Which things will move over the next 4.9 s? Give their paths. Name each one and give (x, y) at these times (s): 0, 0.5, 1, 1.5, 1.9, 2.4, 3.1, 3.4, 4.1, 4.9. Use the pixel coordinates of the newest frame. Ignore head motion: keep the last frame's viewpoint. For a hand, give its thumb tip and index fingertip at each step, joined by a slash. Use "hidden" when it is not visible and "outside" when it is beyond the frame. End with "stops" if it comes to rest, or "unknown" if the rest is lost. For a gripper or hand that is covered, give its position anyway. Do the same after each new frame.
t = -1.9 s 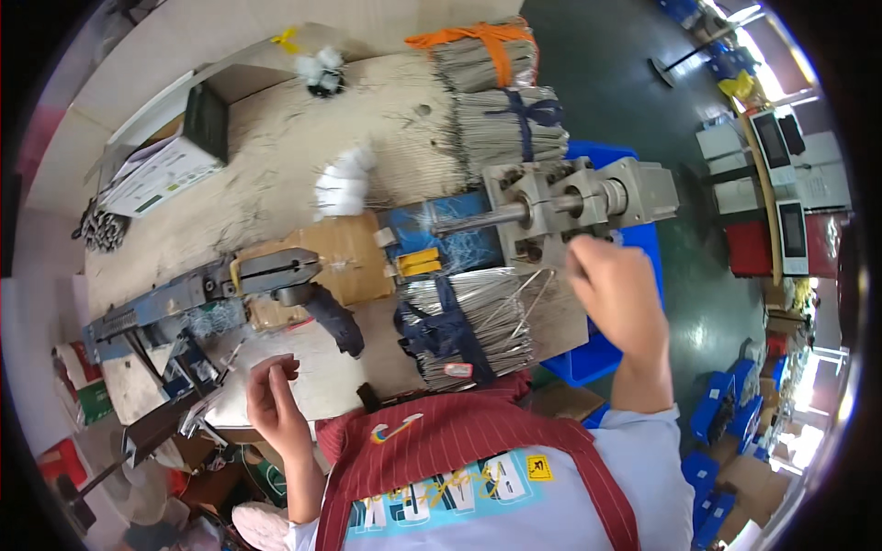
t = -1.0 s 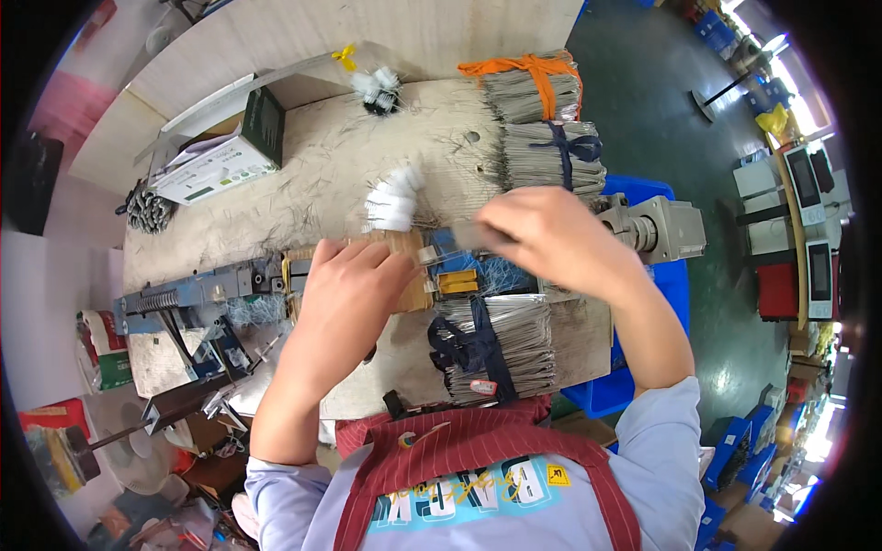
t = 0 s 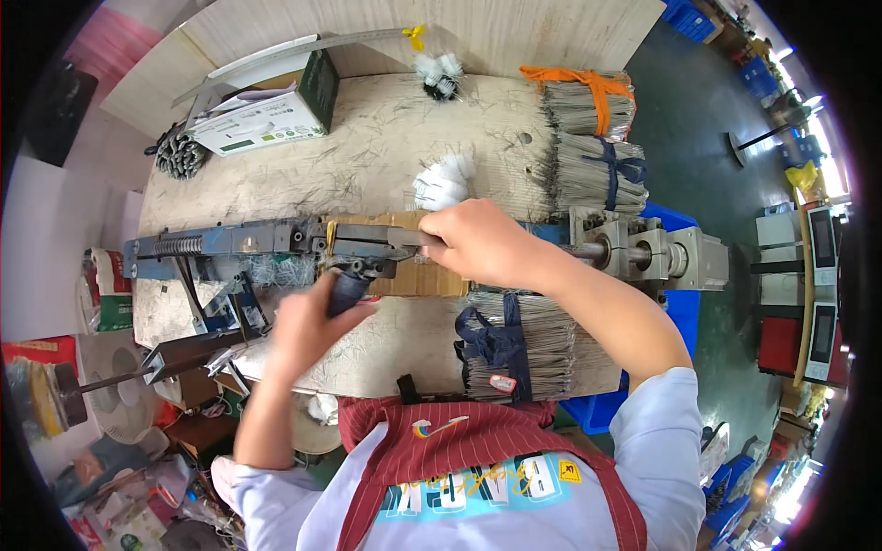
flat metal scraper blade: (411, 238) (423, 334) (498, 271) (538, 298) (535, 255) (470, 204) (465, 224) (492, 235) (474, 243) (479, 267)
yellow bristle holder: (493, 275) (493, 275) (491, 284) (511, 307) (514, 257) (480, 219) (470, 251) (445, 244) (439, 242) (462, 264)
cloth-wrapped clamp lever: (346, 292) (409, 296) (402, 304) stops
white brush bristle tuft: hidden hidden (286, 316) (319, 331) (474, 245) (453, 246) (453, 251) (446, 252) (443, 250) (454, 247)
left hand: (362, 305)/(338, 283) (457, 341)/(441, 332) (304, 338)/(314, 342) (326, 335)/(342, 347) (470, 246)/(486, 267) (454, 256)/(472, 269) (422, 248)/(463, 246) (394, 251)/(449, 245) (396, 255)/(448, 243) (477, 294)/(480, 279)
right hand: (428, 252)/(438, 244) (451, 332)/(456, 315) (512, 279)/(510, 260) (524, 304)/(518, 286) (531, 263)/(535, 238) (488, 216)/(491, 203) (479, 235)/(487, 215) (502, 247)/(500, 228) (498, 266)/(496, 236) (510, 306)/(500, 274)

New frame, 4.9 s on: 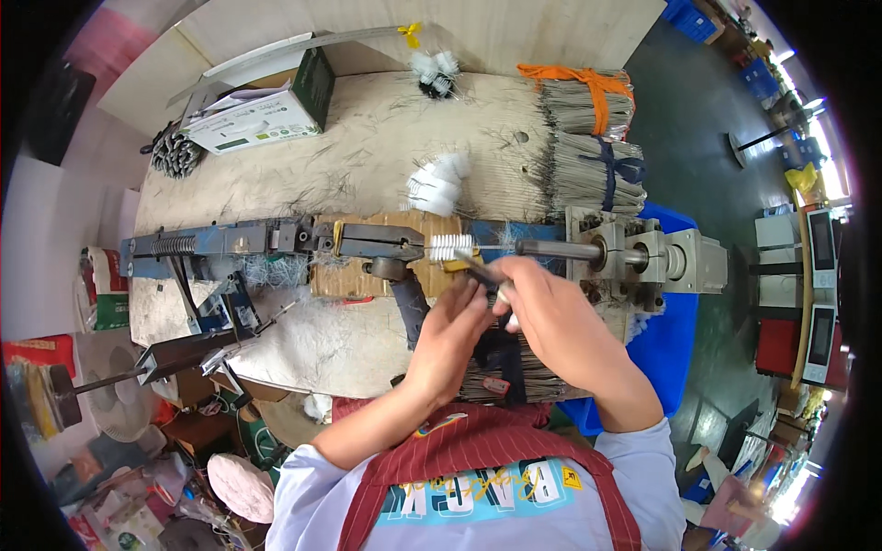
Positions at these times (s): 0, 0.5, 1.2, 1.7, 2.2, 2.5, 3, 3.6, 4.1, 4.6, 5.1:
flat metal scraper blade: (477, 269) (452, 327) (472, 260) (453, 190) (420, 185) (541, 275) (569, 352) (574, 344) (600, 322) (494, 246) (406, 240)
cloth-wrapped clamp lever: (412, 310) (412, 315) (398, 304) (335, 301) (338, 301) (360, 304) (430, 306) (430, 306) (430, 306) (430, 306) (379, 293)
metal bristle cutter handle: (234, 382) (200, 394) (229, 385) stops
white brush bristle tuft: (451, 248) (451, 248) (447, 249) (447, 195) (405, 191) (417, 203) (417, 203) (417, 203) (417, 203) hidden hidden
left hand: (475, 295)/(478, 280) (203, 409)/(210, 410) (446, 358)/(451, 340) (300, 314)/(310, 305) (304, 311)/(313, 304) (323, 313)/(333, 304) (390, 325)/(402, 322) (411, 330)/(422, 330) (502, 331)/(516, 319) (442, 255)/(438, 247) (395, 300)/(382, 290)
right hand: (508, 309)/(499, 276) (435, 342)/(451, 305) (503, 257)/(494, 242) (469, 202)/(484, 195) (423, 208)/(440, 188) (544, 290)/(563, 281) (565, 357)/(576, 351) (571, 353)/(574, 339) (594, 316)/(596, 293) (518, 246)/(520, 229) (424, 253)/(433, 250)

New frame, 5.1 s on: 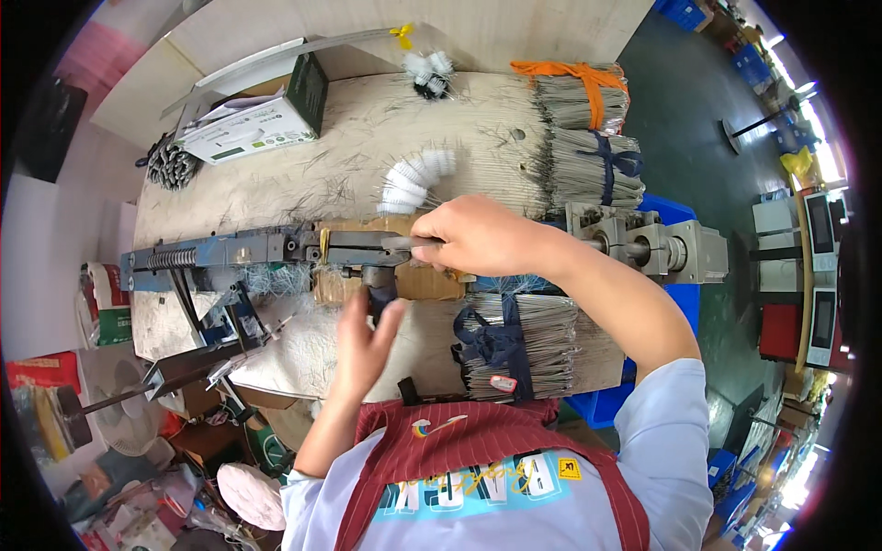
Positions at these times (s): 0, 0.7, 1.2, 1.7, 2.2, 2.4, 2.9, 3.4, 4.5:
flat metal scraper blade: (405, 244) (403, 235) (405, 332) (467, 256) (479, 282) (532, 302) (507, 275) (453, 218) (443, 268)
yellow bristle holder: (465, 264) (465, 264) (465, 264) (465, 264) (472, 295) (512, 319) (486, 279) (459, 234) (442, 244)
cloth-wrapped clamp lever: (382, 298) (353, 325) (400, 304) (401, 314) stops
white brush bristle tuft: hidden hidden hidden (277, 330) (273, 325) (303, 338) (462, 245) (449, 249) (445, 255)
left hand: (398, 303)/(384, 295) (358, 341)/(369, 340) (430, 331)/(415, 313) (282, 337)/(297, 341) (278, 335)/(291, 342) (311, 345)/(326, 356) (461, 253)/(476, 268) (447, 257)/(467, 273) (390, 260)/(440, 248)
right hand: (424, 256)/(433, 252) (424, 252)/(436, 244) (428, 330)/(434, 316) (486, 263)/(476, 244) (494, 291)/(492, 275) (525, 312)/(521, 295) (517, 274)/(514, 247) (473, 222)/(479, 217) (468, 282)/(477, 268)

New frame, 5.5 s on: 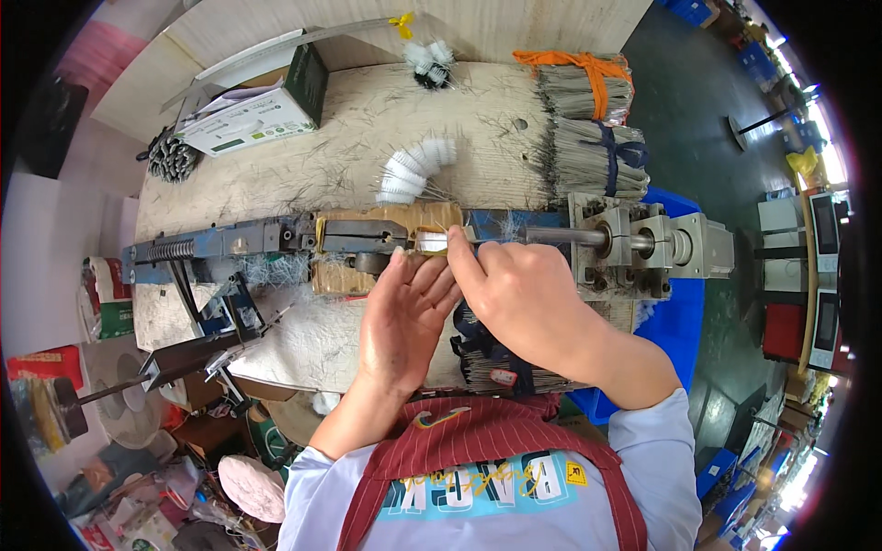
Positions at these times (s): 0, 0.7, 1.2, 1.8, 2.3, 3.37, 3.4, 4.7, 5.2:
flat metal scraper blade: (466, 237) (501, 309) (435, 322) (473, 250) (441, 146) (594, 328) (593, 331) (466, 262) (407, 236)
yellow bristle holder: (431, 236) (493, 264) stops
cloth-wrapped clamp lever: (398, 305) (398, 305) (416, 301) (367, 299) (346, 298) (400, 302) (400, 302) (400, 302) (385, 292)
white brush bristle tuft: (433, 242) (455, 236) (455, 236) (456, 237) (428, 160) hidden hidden hidden hidden
left hand: (393, 250)/(437, 256) (354, 349)/(378, 353) (246, 394)/(248, 398) (359, 336)/(357, 320) (319, 307)/(330, 300) (461, 326)/(468, 324) (461, 326)/(468, 324) (433, 252)/(420, 252) (407, 295)/(392, 291)
right hand: (483, 282)/(462, 235) (507, 326)/(499, 298) (412, 330)/(430, 307) (504, 242)/(504, 234) (461, 164)/(468, 160) (582, 336)/(597, 329) (582, 338)/(597, 332) (493, 250)/(493, 235) (422, 243)/(434, 239)

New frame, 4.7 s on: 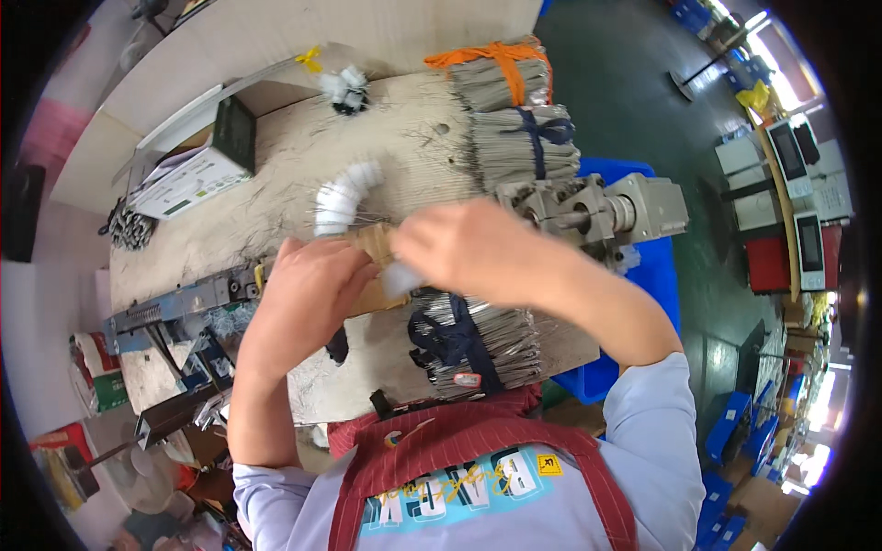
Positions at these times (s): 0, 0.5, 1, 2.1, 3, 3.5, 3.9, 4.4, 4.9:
flat metal scraper blade: (401, 278) (346, 264) (342, 249) (439, 265) (482, 245) (407, 220) (388, 236) (383, 230) (409, 233)
yellow bristle holder: (435, 273) (435, 273) (435, 273) (442, 278) (459, 256) (412, 244) (405, 256) (407, 259) (372, 257)
cloth-wrapped clamp lever: (338, 346) (338, 319) (281, 332) (330, 330) stops
white brush bristle tuft: hidden hidden hidden (253, 353) (423, 250) (386, 255) (382, 257) (383, 264) (371, 266)
left hand: (367, 275)/(356, 277) (362, 318)/(349, 317) (300, 355)/(287, 339) (275, 374)/(286, 376) (423, 256)/(442, 277) (387, 265)/(412, 269) (384, 267)/(413, 275) (371, 265)/(402, 252) (324, 279)/(382, 260)
right hand: (426, 261)/(422, 247) (361, 268)/(372, 261) (361, 271)/(372, 267) (460, 262)/(455, 255) (473, 254)/(474, 227) (435, 239)/(435, 227) (402, 251)/(412, 235) (396, 256)/(408, 244) (427, 249)/(427, 226)

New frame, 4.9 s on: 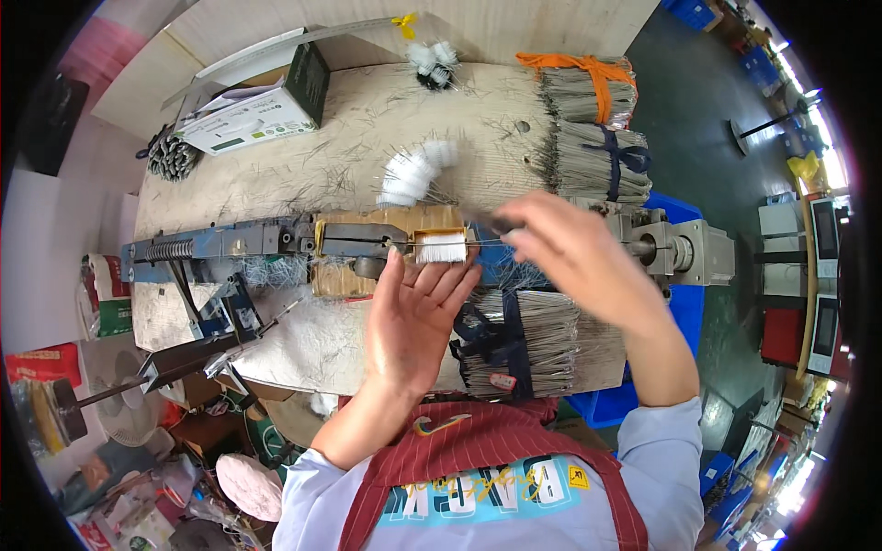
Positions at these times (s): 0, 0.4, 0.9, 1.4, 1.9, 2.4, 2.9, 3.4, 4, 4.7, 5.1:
flat metal scraper blade: (493, 223) (441, 244) (466, 240) (480, 272) (490, 298) (481, 312) (470, 329) (470, 198) (457, 143) (618, 348) (518, 215)
yellow bristle holder: (440, 238) (438, 234) (440, 237) (443, 254) (477, 258) stops
cloth-wrapped clamp lever: (401, 307) (401, 307) (401, 307) (401, 307) (401, 307) (416, 312) (381, 328) (341, 305) (348, 299) (442, 316) (442, 316)
metal bristle cutter handle: (236, 386) (236, 386) (236, 386) (236, 386) (236, 386) (216, 392) (238, 384) (238, 384) (238, 384) (238, 384) hidden
white brush bristle tuft: (441, 248) (440, 247) (443, 246) (449, 243) (449, 243) (449, 243) (449, 243) (455, 190) (451, 151) hidden hidden
thin folded metal wire: hidden hidden hidden hidden hidden hidden hidden hidden hidden (574, 329) (495, 209)
left hand: (388, 250)/(447, 243) (387, 253)/(448, 241) (394, 252)/(450, 245) (428, 265)/(455, 247) (443, 333)/(454, 315) (224, 407)/(229, 408) (456, 383)/(440, 351) (310, 313)/(322, 310) (317, 307)/(329, 305) (490, 339)/(503, 299) (473, 219)/(468, 211)
right hand: (510, 244)/(512, 220) (481, 254)/(491, 238) (494, 272)/(487, 236) (493, 278)/(481, 236) (510, 318)/(499, 283) (431, 334)/(445, 306) (466, 342)/(449, 304) (507, 212)/(507, 212) (483, 161)/(482, 158) (629, 338)/(635, 330) (546, 214)/(554, 209)

